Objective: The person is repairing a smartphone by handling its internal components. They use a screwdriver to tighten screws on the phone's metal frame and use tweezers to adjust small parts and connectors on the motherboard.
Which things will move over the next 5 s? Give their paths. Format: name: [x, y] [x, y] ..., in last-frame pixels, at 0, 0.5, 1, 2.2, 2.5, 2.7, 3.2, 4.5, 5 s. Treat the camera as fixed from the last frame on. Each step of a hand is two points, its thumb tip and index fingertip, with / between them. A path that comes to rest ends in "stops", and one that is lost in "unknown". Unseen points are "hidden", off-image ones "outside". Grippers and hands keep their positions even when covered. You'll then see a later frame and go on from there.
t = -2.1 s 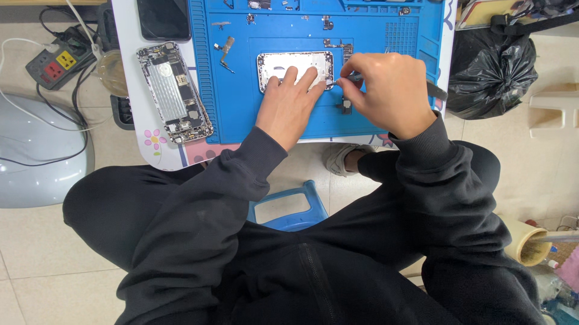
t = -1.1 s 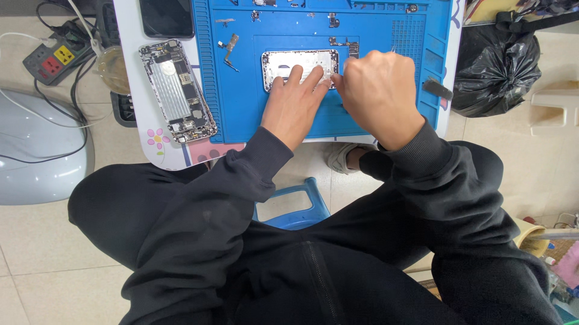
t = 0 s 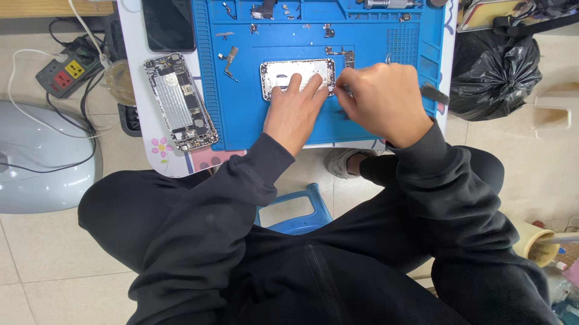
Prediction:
light blue precision screwdriver: hidden [422, 48] [446, 33] [436, 43] [436, 33] stops
curved metal tweezers: [388, 59] [388, 59] [388, 59] [388, 59] [388, 59] [397, 84] [393, 77] [411, 52] [400, 62]
left hand: [307, 102]/[321, 92] [305, 101]/[322, 90] [310, 101]/[324, 88] [264, 135]/[259, 128] [256, 133]/[257, 129] [258, 133]/[257, 130] [258, 129]/[258, 131] [333, 70]/[332, 54] [341, 81]/[333, 64]
right hand: [346, 85]/[345, 85] [414, 41]/[411, 40] [438, 33]/[443, 19] [418, 40]/[426, 30] [405, 75]/[405, 71] [400, 88]/[403, 85] [398, 85]/[402, 85] [404, 56]/[396, 53] [389, 65]/[379, 60]

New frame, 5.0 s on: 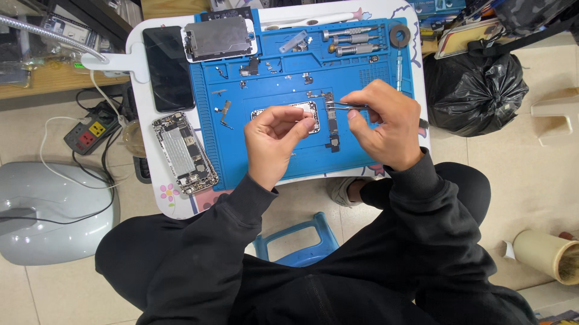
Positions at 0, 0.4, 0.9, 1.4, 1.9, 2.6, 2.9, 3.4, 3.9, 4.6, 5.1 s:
curved metal tweezers: [351, 107] [350, 111] [343, 115] [344, 117] [345, 119] [346, 120] [345, 121] [344, 121] [344, 114] [335, 121] [334, 121]
tiny metal phone part: [310, 115] [315, 116] [319, 119] [320, 121] [321, 121] [323, 123] [322, 123] [323, 123] [323, 115] hidden hidden
left hand: [314, 122]/[306, 109] [318, 123]/[312, 114] [318, 126]/[315, 111] [320, 127]/[317, 114] [321, 127]/[318, 115] [324, 130]/[321, 117] [322, 131]/[321, 117] [323, 131]/[321, 116] [304, 137]/[304, 129] [304, 140]/[307, 126] [301, 131]/[310, 124]
right hand: [350, 107]/[341, 103] [351, 111]/[340, 107] [350, 112]/[340, 110] [351, 114]/[339, 114] [352, 117]/[341, 117] [355, 117]/[343, 118] [355, 117]/[341, 118] [354, 117]/[341, 119] [351, 111]/[344, 112] [333, 120]/[332, 118] [330, 120]/[332, 118]

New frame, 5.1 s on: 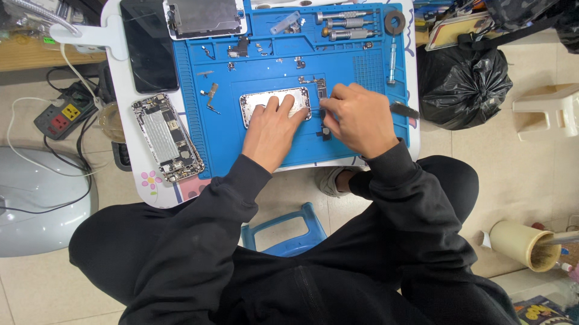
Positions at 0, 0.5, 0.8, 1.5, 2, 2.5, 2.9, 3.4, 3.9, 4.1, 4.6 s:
right hand: [324, 108]/[325, 106] [327, 111]/[328, 108] [336, 105]/[334, 103] [334, 109]/[330, 107] [332, 109]/[328, 106] [329, 109]/[324, 106] [329, 109]/[324, 107] [334, 109]/[324, 104] [330, 109]/[325, 108] [330, 108]/[325, 107] [334, 104]/[326, 101]

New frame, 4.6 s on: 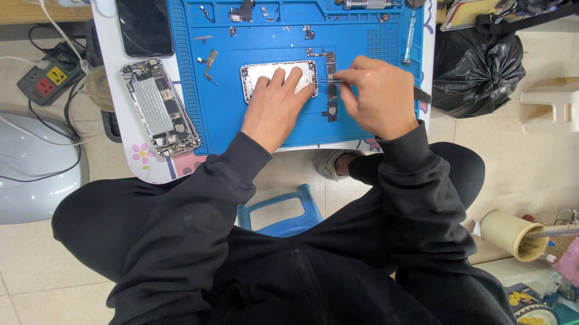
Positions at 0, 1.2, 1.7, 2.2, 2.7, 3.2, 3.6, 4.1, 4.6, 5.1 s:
light blue precision screwdriver: [410, 39] [410, 39] [410, 39] [410, 39] [410, 39] [410, 39] [410, 39] [410, 39] [413, 30] [394, 27]
curved metal tweezers: [339, 81] [335, 84] [334, 85] [334, 85] [351, 73] [384, 65] [377, 67] [373, 77] stops
left hand: [289, 96]/[306, 90] [291, 98]/[310, 87] [288, 97]/[303, 89] [290, 96]/[307, 90] [291, 97]/[308, 87] [297, 101]/[311, 87] [290, 97]/[309, 85] [290, 97]/[307, 80] [264, 89]/[262, 103] [233, 119]/[240, 131]
right hand: [343, 80]/[335, 77] [339, 84]/[332, 80] [337, 84]/[332, 79] [337, 85]/[331, 81] [350, 73]/[345, 68] [387, 69]/[386, 64] [377, 73]/[382, 74] [413, 29]/[424, 34] [412, 38]/[419, 46] [395, 35]/[405, 37]

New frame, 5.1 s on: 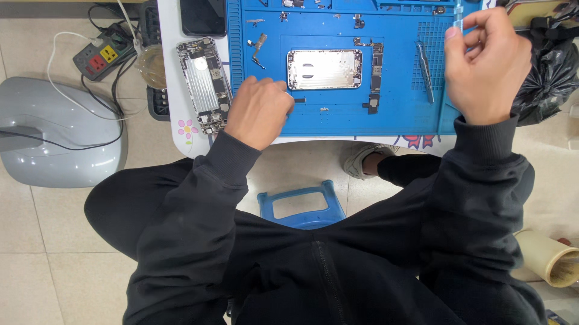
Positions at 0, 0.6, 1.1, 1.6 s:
light blue precision screwdriver: [459, 18] [447, 34] [439, 34] [453, 38]
left hand: [276, 104]/[281, 117] [272, 109]/[277, 125] [272, 107]/[279, 124] [282, 116]/[283, 115]
right hand: [454, 28]/[465, 31] [436, 48]/[445, 49] [420, 51]/[428, 51] [410, 59]/[417, 55]

